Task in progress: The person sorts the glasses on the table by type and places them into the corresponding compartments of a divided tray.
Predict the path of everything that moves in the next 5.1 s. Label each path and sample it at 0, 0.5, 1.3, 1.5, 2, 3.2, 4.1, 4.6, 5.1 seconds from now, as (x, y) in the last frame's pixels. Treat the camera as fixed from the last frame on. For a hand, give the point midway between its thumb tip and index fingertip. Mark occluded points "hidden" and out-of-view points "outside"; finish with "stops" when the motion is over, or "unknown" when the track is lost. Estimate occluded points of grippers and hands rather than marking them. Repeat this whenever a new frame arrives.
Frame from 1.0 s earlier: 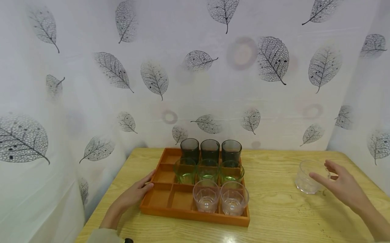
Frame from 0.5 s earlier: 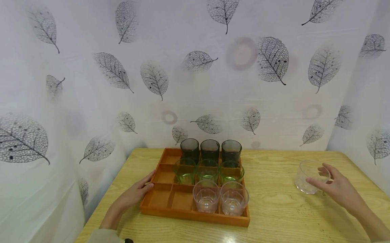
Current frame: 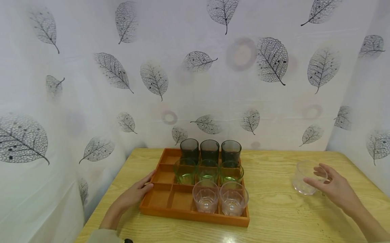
clear faceted glass: (309, 178) (299, 176) (271, 168) (261, 166) (228, 166) (179, 178) (180, 194) stops
right hand: (313, 171) (302, 168) (271, 159) (261, 156) (227, 159) (177, 172) (178, 187) (182, 184) (198, 179)

